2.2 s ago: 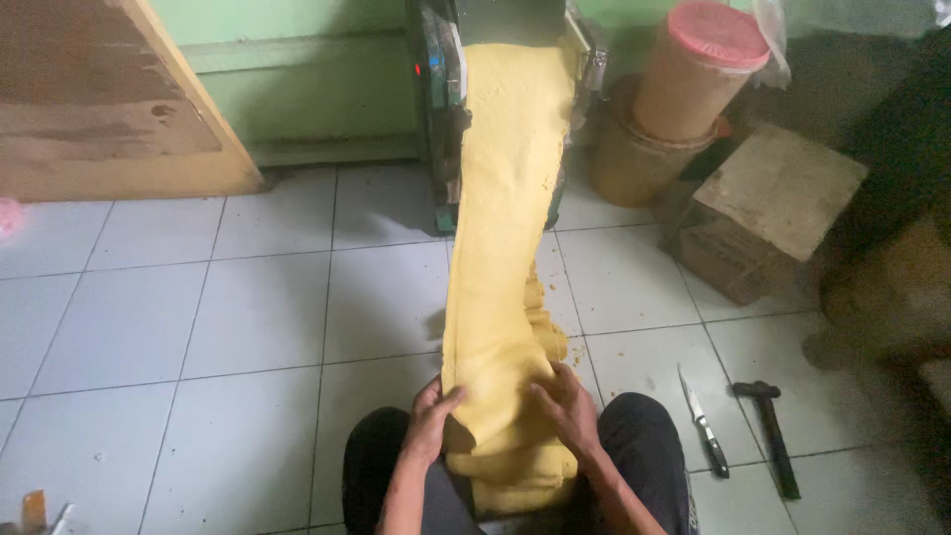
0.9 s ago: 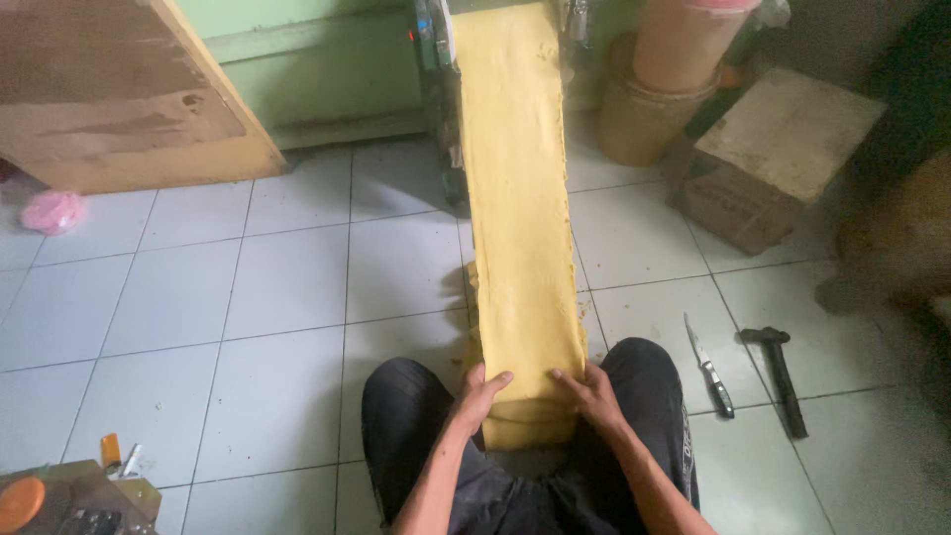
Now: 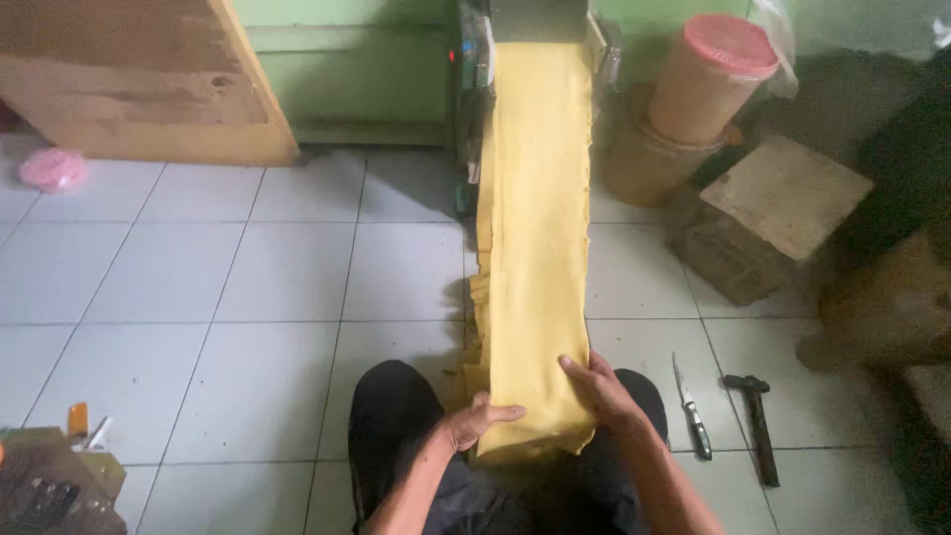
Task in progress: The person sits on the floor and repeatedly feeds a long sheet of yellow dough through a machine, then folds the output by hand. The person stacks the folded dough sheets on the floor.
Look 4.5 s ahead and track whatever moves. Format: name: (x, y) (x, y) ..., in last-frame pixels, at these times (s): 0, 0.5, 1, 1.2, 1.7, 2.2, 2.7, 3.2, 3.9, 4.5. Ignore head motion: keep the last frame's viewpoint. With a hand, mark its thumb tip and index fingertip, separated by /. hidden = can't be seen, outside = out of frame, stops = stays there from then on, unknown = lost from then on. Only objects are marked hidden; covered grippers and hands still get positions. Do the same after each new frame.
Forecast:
long yellow dough sheet: (538, 253) (532, 252) (532, 284) (534, 291) (523, 276) (496, 242) (503, 240) (491, 230) (537, 234) (545, 276)
left hand: (528, 412)/(538, 392) (487, 371)/(508, 364) (504, 431)/(505, 418) (507, 433)/(505, 422) (512, 400)/(508, 398) (497, 378)/(492, 396) (506, 381)/(504, 368) (513, 371)/(513, 374) (509, 360)/(524, 356) (527, 402)/(518, 387)
right hand: (563, 357)/(554, 344) (612, 394)/(560, 395) (547, 440)/(539, 433) (550, 439)/(544, 431) (594, 365)/(589, 363) (628, 288)/(660, 273) (612, 221)/(623, 204) (570, 315)/(566, 306) (524, 413)/(506, 421) (566, 322)/(545, 338)

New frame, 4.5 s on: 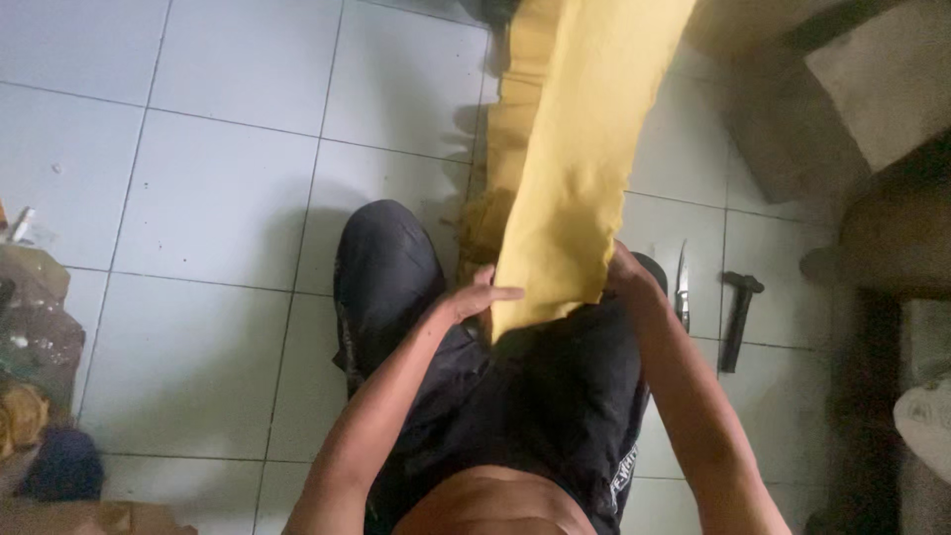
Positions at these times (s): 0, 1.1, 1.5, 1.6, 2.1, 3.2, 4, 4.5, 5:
long yellow dough sheet: (582, 149) (560, 179) (554, 160) (548, 162) (550, 152) (562, 138) (584, 120) (577, 95) (590, 89)
left hand: (527, 292)/(516, 269) (510, 252)/(504, 269) (462, 233)/(462, 231) (453, 233)/(445, 220) (455, 221)/(454, 222) (518, 229)/(512, 222) (513, 231)/(510, 224) (511, 267)/(521, 247) (505, 281)/(518, 263)
right hand: (596, 214)/(562, 225) (575, 254)/(572, 247) (573, 249)/(571, 241) (575, 249)/(571, 241) (580, 243)/(572, 238) (575, 265)/(566, 260) (580, 290)/(571, 268) (581, 251)/(568, 247) (583, 285)/(569, 268)

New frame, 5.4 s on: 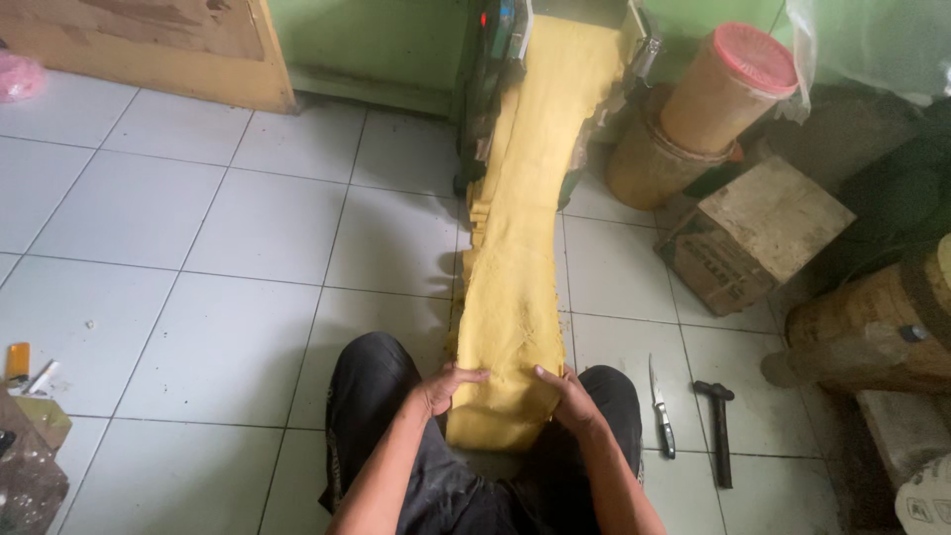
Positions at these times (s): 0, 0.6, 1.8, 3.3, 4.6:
long yellow dough sheet: (520, 230) (532, 228) (537, 226) (538, 221) (544, 210)
left hand: (489, 373)/(497, 362) (492, 377)/(476, 363) (500, 373)/(474, 364) (507, 78)/(496, 65) (494, 360)/(483, 366)
right hand: (538, 370)/(526, 363) (525, 387)/(520, 372) (536, 377)/(530, 376) (548, 346)/(539, 348) (539, 359)/(540, 355)

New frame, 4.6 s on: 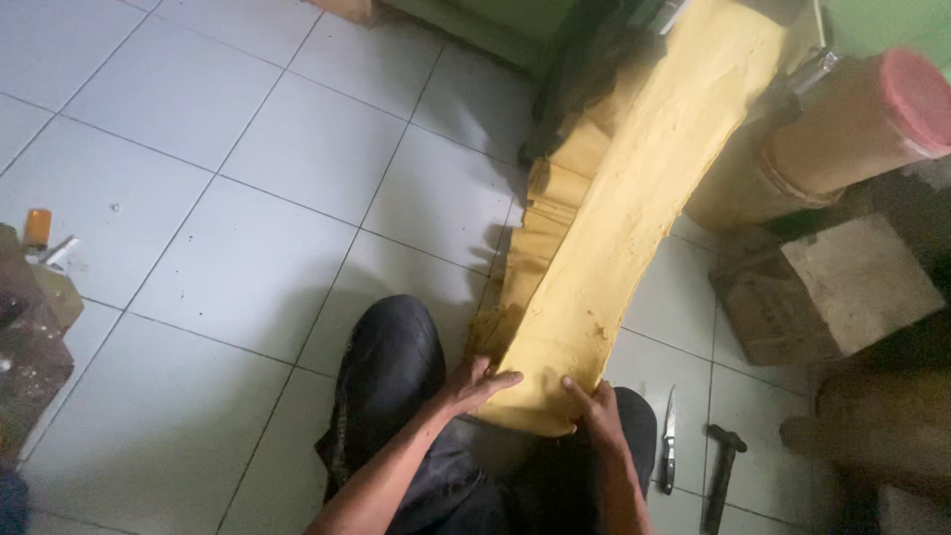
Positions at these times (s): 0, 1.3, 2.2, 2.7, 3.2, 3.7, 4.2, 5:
left hand: (526, 372)/(511, 372) (519, 380)/(503, 353) (510, 380)/(496, 360) (503, 363)/(506, 354) (513, 372)/(509, 355) (511, 345)/(508, 337) (527, 338)/(531, 331) (640, 44)/(606, 40)
right hand: (570, 379)/(568, 371) (582, 376)/(567, 369) (554, 380)/(547, 371) (552, 366)/(548, 363) (567, 385)/(557, 375) (551, 394)/(553, 379) (563, 413)/(554, 391) (585, 361)/(580, 348)

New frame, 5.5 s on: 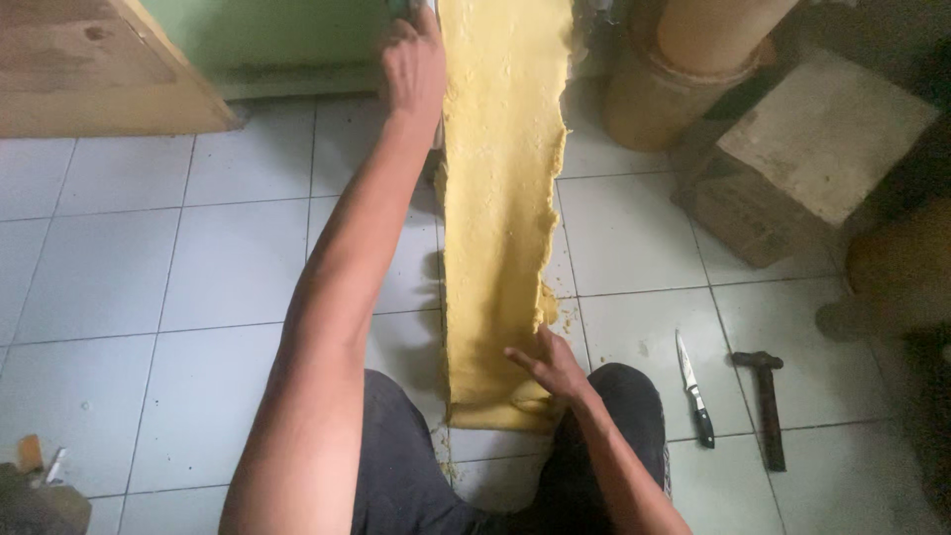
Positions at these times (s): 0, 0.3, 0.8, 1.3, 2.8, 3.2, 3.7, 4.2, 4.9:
long yellow dough sheet: (499, 208) (495, 223) (501, 219) (499, 240) (500, 267) (519, 246) (515, 246) (505, 234) (561, 215)
left hand: (423, 44)/(409, 16) (430, 304)/(423, 298) (485, 408)/(422, 360) (478, 381)/(409, 345) (457, 362)/(434, 343) (454, 276)/(441, 281) (462, 297)/(452, 291) (441, 317)/(425, 302) (435, 179)/(439, 188)
right hand: (511, 351)/(524, 325) (526, 355)/(536, 345) (507, 416)/(535, 327) (504, 361)/(530, 324) (562, 354)/(582, 338) (523, 259)/(516, 256) (502, 298)/(495, 290) (535, 317)/(536, 303) (559, 221)/(553, 217)

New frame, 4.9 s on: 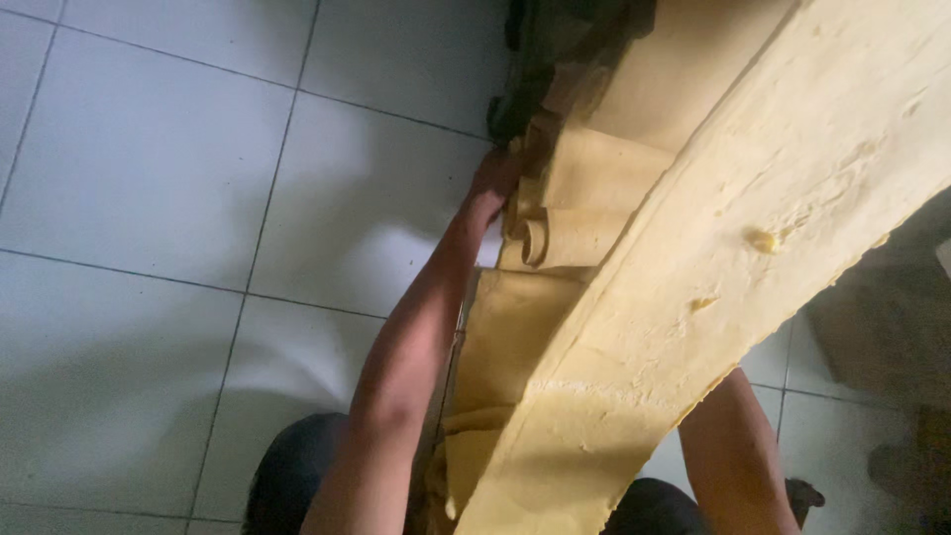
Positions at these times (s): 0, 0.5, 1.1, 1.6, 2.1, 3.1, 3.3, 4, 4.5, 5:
long yellow dough sheet: (691, 275) (697, 250) (660, 292) (694, 394) (655, 325) (661, 332) (680, 363) (715, 455) (656, 354) (671, 375)
left hand: (539, 150)/(532, 156) (531, 231)/(514, 265) (479, 467)/(467, 424) (546, 510)/(528, 436) (500, 428)/(503, 376) (488, 376)/(476, 332) (525, 533)/(499, 456) (486, 498)/(511, 456) outside outside
right hand: (680, 276)/(666, 259) (633, 305)/(616, 291) (649, 474)/(618, 446) outside (666, 424)/(649, 414) (645, 450)/(645, 413) outside/(593, 531) outside outside (685, 449)/(696, 421)

